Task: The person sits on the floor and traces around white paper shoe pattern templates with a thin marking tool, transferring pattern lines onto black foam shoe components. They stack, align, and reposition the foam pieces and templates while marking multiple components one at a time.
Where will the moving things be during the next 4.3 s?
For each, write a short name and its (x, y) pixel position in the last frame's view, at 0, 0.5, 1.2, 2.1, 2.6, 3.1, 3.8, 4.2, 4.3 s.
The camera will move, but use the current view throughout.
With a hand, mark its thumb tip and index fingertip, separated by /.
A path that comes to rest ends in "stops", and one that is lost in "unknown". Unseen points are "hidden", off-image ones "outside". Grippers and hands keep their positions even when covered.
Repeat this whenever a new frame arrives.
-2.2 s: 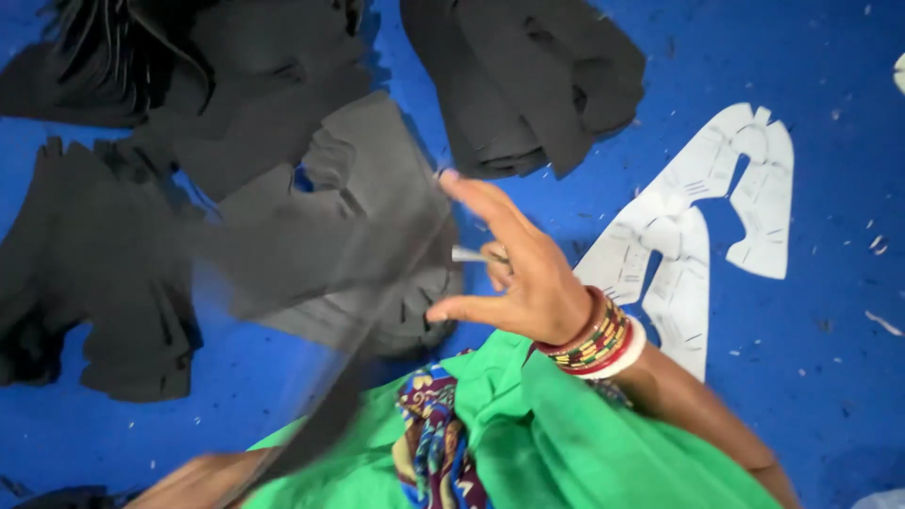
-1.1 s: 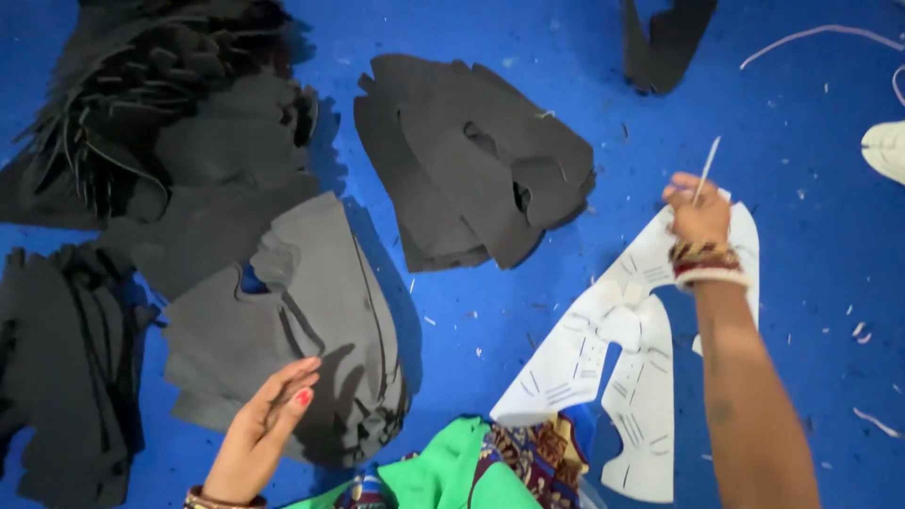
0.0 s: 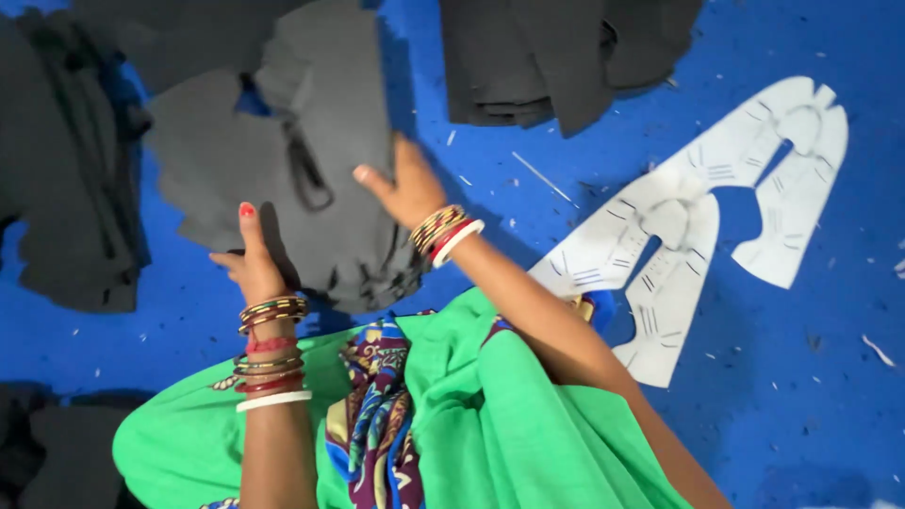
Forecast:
stack of grey foam shoe pieces: (290, 163) (321, 162) (337, 157) stops
stack of black foam shoe pieces: (559, 49) (559, 49) (559, 49) (559, 49) (559, 49) outside outside (563, 56) (563, 56)
white paper shoe template: (643, 254) (669, 254) (732, 243) (771, 241) stops
left hand: (251, 212)/(213, 259) (281, 227)/(287, 228) (334, 263)/(242, 241) (564, 397)/(551, 378) (527, 334)/(510, 319) (508, 7)/(448, 39) outside/(514, 1) (490, 113)/(443, 102) (526, 180)/(483, 132)
right hand: (359, 168)/(392, 126) (611, 229)/(600, 202) (801, 254)/(829, 251) (545, 373)/(545, 336) (565, 291)/(560, 256) (616, 52)/(610, 65) (632, 24)/(630, 50) (568, 182)/(591, 158) (553, 228)/(570, 185)

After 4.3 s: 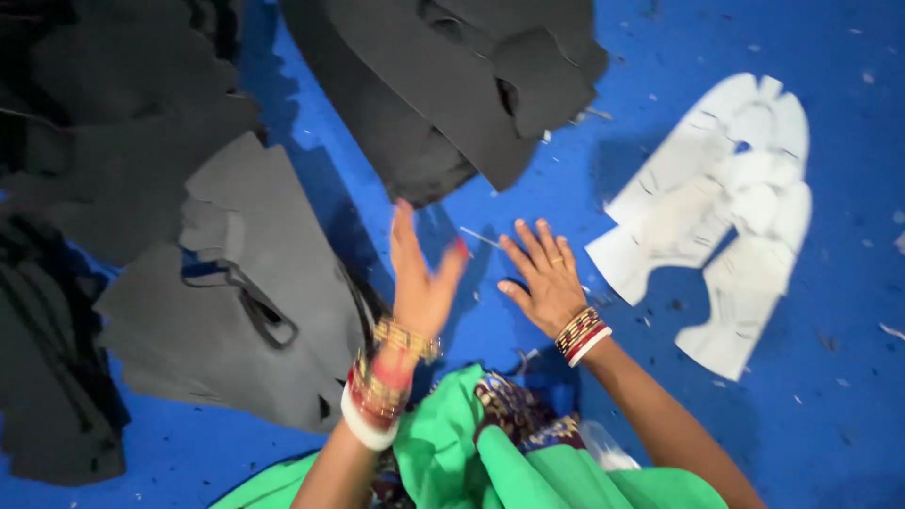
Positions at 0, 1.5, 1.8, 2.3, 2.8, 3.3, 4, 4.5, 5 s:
thin white pen refill: hidden (545, 267) (326, 180) (401, 261) (357, 347) (367, 364) (380, 336) (367, 321) (406, 284)
stack of grey foam shoe pieces: (243, 290) (243, 290) (261, 301) (237, 328) (219, 346) (181, 395) outside stops
bunch of dark grey foam shoe pieces: hidden hidden hidden hidden hidden hidden (166, 359) (230, 344) (238, 347)
left hand: (457, 248)/(404, 210) (376, 418)/(292, 343) (199, 353)/(183, 370) (272, 392)/(187, 422) (345, 425)/(279, 382) (347, 422)/(282, 381) (197, 409)/(130, 418) (321, 419)/(250, 377) (304, 412)/(255, 379)
right hand: (505, 278)/(511, 232) (490, 284)/(481, 276) (314, 221)/(343, 197) (346, 240)/(334, 214) (325, 367)/(315, 362) (327, 362)/(323, 360) (332, 342)/(334, 331) (333, 330)/(330, 325) (358, 294)/(356, 288)

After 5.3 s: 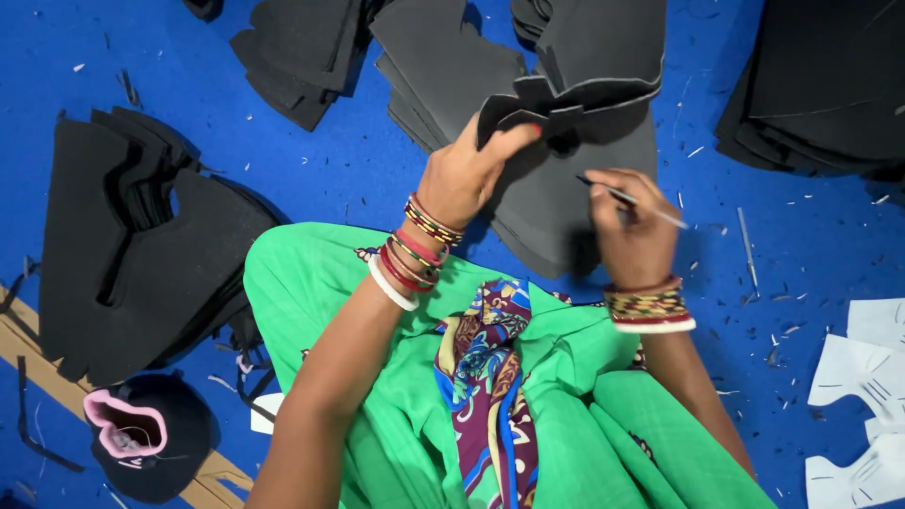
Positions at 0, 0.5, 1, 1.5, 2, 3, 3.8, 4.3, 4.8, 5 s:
thin white pen refill: (633, 201) (641, 205) (726, 215) (643, 187) (690, 201) (650, 214) (674, 217) (689, 218) (644, 187) (635, 201)
bunch of dark grey foam shoe pieces: (559, 85) (549, 110) (549, 93) (557, 114) (554, 114) (564, 123) (402, 19) (121, 276) stops
left hand: (504, 158)/(529, 128) (518, 233)/(550, 154) (504, 157)/(538, 121) (535, 227)/(555, 167) (522, 241)/(559, 165) (533, 228)/(560, 174) (287, 92)/(245, 65) (116, 377)/(33, 436) (539, 248)/(545, 198) (553, 258)/(571, 198)
right hand: (600, 188)/(594, 178) (600, 201)/(596, 191) (686, 188)/(686, 185) (609, 186)/(612, 183) (644, 188)/(644, 186) (603, 211)/(603, 202) (702, 191)/(695, 182) (637, 210)/(647, 206) (603, 186)/(605, 180) (604, 189)/(603, 184)

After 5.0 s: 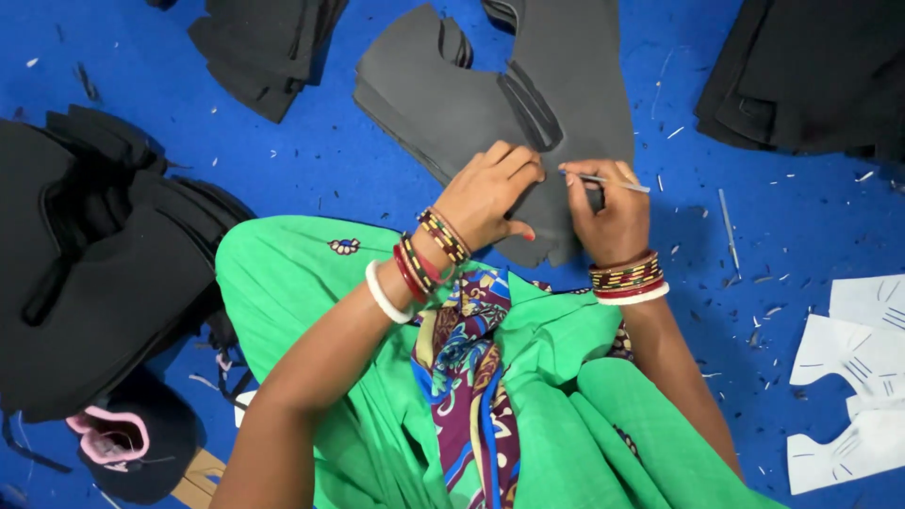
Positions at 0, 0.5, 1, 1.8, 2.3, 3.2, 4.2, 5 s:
thin white pen refill: (605, 181) (610, 189) (608, 209) (663, 204) (605, 211) (602, 203) (618, 186) (720, 226)
bunch of dark grey foam shoe pieces: hidden hidden (538, 132) (534, 134) (540, 114) (537, 128) stops
left hand: (526, 241)/(542, 179) (524, 237)/(543, 182) (499, 176)/(521, 166) (503, 228)/(532, 173) (492, 169)/(512, 149) (498, 235)/(534, 169) (501, 234)/(538, 171) (505, 214)/(533, 168)
right hand: (575, 170)/(574, 164) (585, 185)/(584, 180) (573, 198)/(574, 193) (619, 189)/(626, 189) (564, 202)/(571, 197) (560, 195)/(567, 194) (579, 182)/(588, 178) (665, 200)/(678, 200)

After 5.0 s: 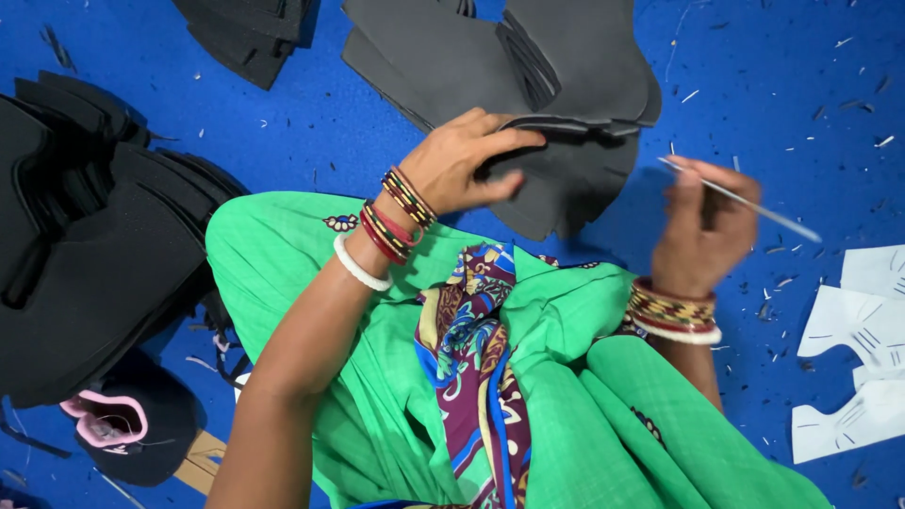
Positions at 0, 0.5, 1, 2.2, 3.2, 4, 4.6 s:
thin white pen refill: (740, 199) (621, 153) (612, 171) (616, 188) hidden (619, 189) (617, 164)
stack of grey foam shoe pieces: (544, 167) (544, 167) (544, 167) (544, 167) (544, 167) (523, 104) (562, 69)
bunch of dark grey foam shoe pieces: (544, 96) (549, 86) (549, 93) (552, 92) (37, 252) (78, 286) (78, 286)
left hand: (509, 188)/(540, 138) (511, 158)/(526, 135) (499, 215)/(540, 139) (522, 178)/(548, 135) outside (490, 190)/(420, 138) (516, 207)/(550, 132)
right hand: (682, 171)/(695, 172) (578, 154)/(581, 150) (581, 169)/(585, 165) (579, 183)/(581, 177) (664, 215)/(659, 211) (579, 184)/(584, 178) (579, 152)/(584, 149)

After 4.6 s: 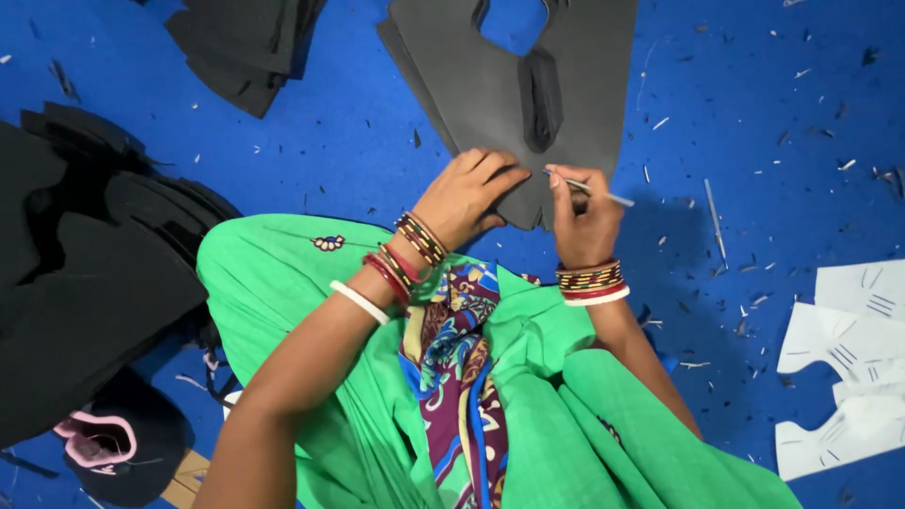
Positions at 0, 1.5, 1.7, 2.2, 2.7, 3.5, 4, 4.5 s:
thin white pen refill: (590, 188) (609, 188) (596, 219) (689, 233) (640, 206) (594, 192) (593, 210) (631, 209)
stack of grey foam shoe pieces: (526, 102) (542, 101) (533, 104) (537, 100) (543, 101) (552, 95) stops
left hand: (497, 228)/(525, 159) (494, 168)/(503, 163) (516, 223)/(540, 164) (512, 227)/(533, 151) (513, 246)/(551, 160) (514, 168)/(529, 139) stops
right hand: (554, 177)/(559, 174) (581, 178)/(585, 180) (565, 206)/(567, 203) (644, 206)/(653, 206) (604, 222)/(603, 201) (563, 184)/(561, 175) (561, 204)/(558, 197) (589, 216)/(604, 194)

